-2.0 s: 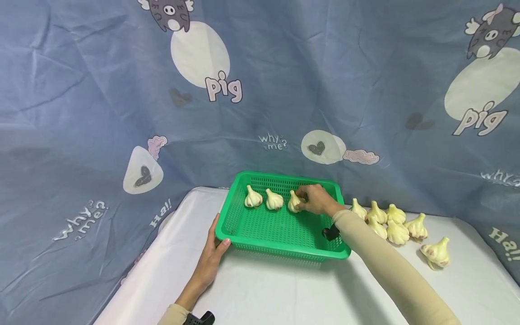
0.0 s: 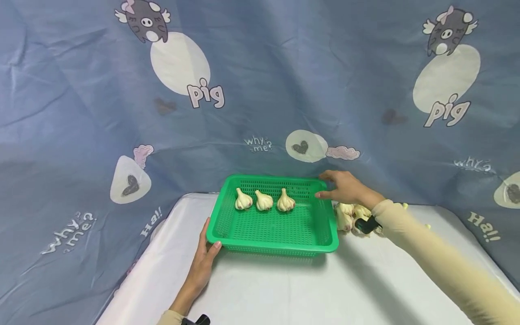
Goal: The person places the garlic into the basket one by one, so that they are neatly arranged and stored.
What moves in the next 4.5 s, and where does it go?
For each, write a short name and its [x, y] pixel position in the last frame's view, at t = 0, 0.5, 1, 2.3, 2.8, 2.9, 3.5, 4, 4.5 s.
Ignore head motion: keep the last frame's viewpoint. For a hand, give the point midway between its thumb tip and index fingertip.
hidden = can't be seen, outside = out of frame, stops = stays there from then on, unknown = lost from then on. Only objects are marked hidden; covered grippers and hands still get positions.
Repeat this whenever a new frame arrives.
garlic bulb: [418, 241] [418, 241] [418, 241] [421, 239] [427, 234] [429, 231] [416, 213] [397, 198] [367, 192]
right hand: [312, 186] [369, 206] [409, 227] [417, 237] [422, 230] [424, 227] [412, 212] [391, 198] [361, 194]

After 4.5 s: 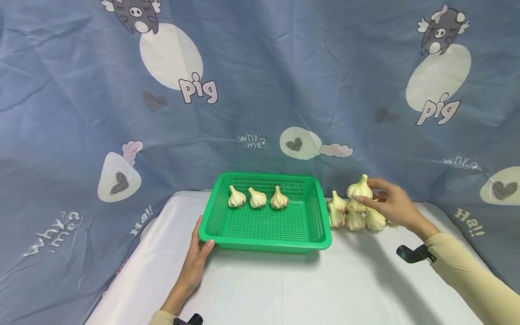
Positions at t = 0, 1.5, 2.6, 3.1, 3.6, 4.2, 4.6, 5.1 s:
garlic bulb: [360, 190] [303, 183] [299, 196] [298, 197] stops
right hand: [354, 192] [298, 182] [293, 195] [292, 196] [291, 199] stops

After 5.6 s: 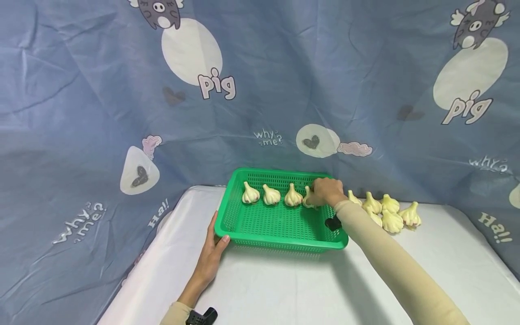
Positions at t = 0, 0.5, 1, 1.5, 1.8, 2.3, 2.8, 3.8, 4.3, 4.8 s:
right hand: [303, 197] [302, 190] [319, 183] [352, 202] [361, 214] [353, 217] [346, 218] [343, 220] [342, 220] [348, 213]

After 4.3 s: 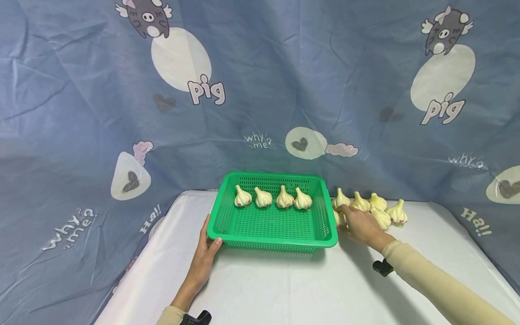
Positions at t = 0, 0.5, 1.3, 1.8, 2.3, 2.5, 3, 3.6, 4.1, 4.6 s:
garlic bulb: [340, 218] [343, 211] [333, 193] [313, 191] [292, 195] [285, 198] [267, 199] [251, 205] [246, 210] [242, 212]
right hand: [332, 220] [337, 212] [328, 194] [308, 192] [287, 196] [280, 198] [263, 198] [248, 204] [243, 209] [237, 212]

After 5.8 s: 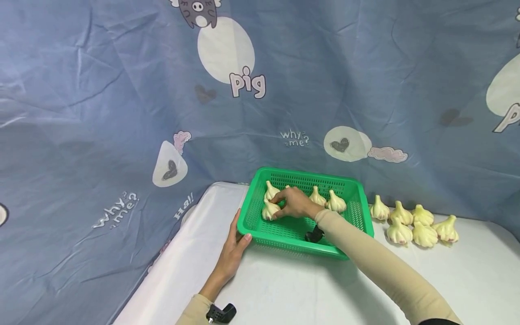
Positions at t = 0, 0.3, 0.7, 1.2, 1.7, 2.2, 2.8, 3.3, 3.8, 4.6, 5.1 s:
right hand: [266, 211] [265, 211] [265, 210] [266, 209] [296, 195] [358, 198] [395, 221] [397, 232] [394, 233] stops

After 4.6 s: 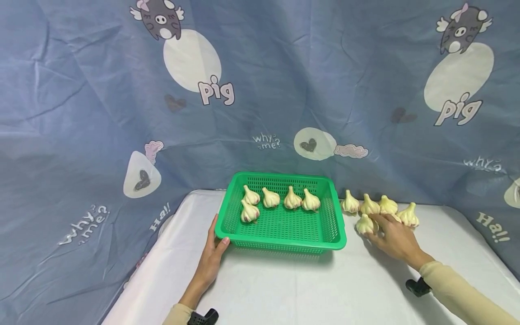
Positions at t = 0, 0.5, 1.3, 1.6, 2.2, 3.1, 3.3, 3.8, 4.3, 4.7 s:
garlic bulb: [366, 226] [365, 227] [367, 222] [370, 214] [361, 188] [296, 197] [290, 198] [282, 201] [276, 207] [272, 210]
right hand: [362, 224] [363, 227] [364, 223] [367, 215] [359, 190] [294, 197] [287, 199] [279, 202] [273, 208] [269, 211]

